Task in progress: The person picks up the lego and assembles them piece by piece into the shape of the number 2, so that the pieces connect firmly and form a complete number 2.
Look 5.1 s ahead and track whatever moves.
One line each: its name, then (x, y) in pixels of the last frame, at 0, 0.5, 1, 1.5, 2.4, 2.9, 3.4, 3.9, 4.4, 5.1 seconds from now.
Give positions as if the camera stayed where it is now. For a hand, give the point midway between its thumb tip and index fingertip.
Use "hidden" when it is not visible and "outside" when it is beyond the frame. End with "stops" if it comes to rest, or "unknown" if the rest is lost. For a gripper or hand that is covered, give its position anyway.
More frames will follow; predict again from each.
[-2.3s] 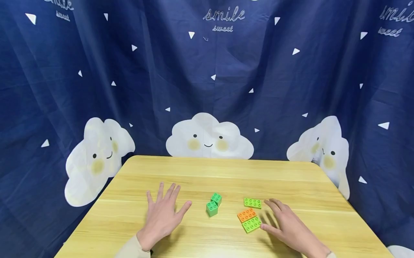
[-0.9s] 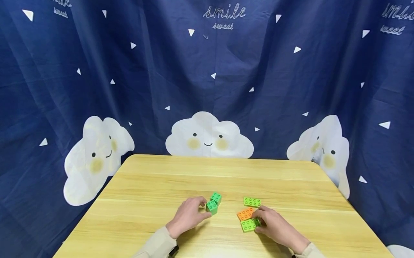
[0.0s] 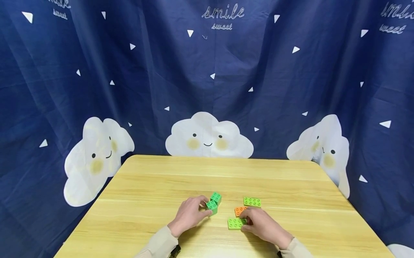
lime green flat lego plate: (237, 224) (233, 220) (227, 219) (226, 221) (225, 224) stops
green square lego brick: (212, 207) (211, 209) (213, 210) (218, 213) (221, 216) stops
left hand: (210, 209) (209, 211) (211, 211) (216, 213) (218, 217) stops
right hand: (239, 227) (235, 223) (229, 223) (228, 223) (226, 225) (222, 219) stops

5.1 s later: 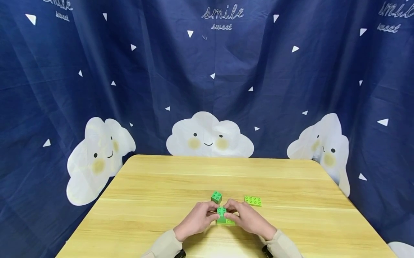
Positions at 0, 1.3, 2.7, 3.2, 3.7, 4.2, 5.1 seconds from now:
orange flat lego plate: hidden (241, 204) (241, 206) (240, 205) (238, 203) (236, 202) (229, 206)
left hand: (221, 215) (220, 215) (221, 214) (220, 211) (219, 205) (220, 205) (222, 206)
right hand: (222, 215) (230, 206) (242, 211) (241, 209) (239, 205) (236, 204) (230, 208)

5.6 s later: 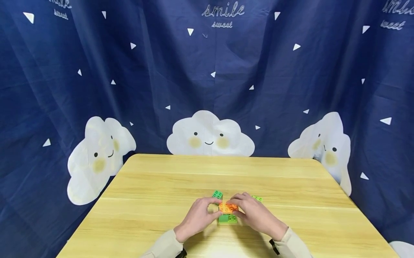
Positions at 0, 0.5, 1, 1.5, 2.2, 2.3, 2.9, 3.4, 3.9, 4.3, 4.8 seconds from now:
right hand: (229, 211) (228, 212) (228, 213) (228, 213) (229, 214) (228, 213) (229, 208) (238, 198) (251, 195) (255, 198) (255, 201)

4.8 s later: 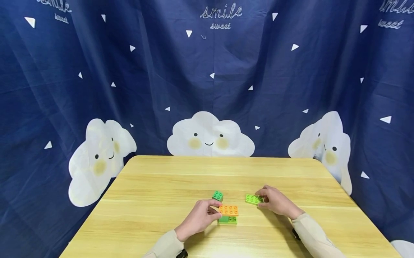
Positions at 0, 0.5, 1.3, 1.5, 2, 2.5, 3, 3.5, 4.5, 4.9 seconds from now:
green square lego brick: (218, 196) (218, 196) (218, 196) (218, 196) (218, 196) (218, 196) (218, 196) (219, 196) (229, 193) (232, 192)
right hand: (255, 201) (256, 203) (248, 198) (242, 194) (229, 193) (221, 194) (218, 197) (218, 197) (228, 193) (231, 194)

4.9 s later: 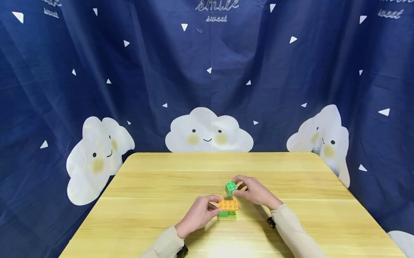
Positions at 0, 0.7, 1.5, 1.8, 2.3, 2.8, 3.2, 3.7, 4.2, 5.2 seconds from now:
green square lego brick: (231, 188) (235, 189) (235, 192) (236, 193) (235, 195) (233, 199) stops
right hand: (230, 190) (234, 191) (234, 194) (235, 195) (234, 199) stops

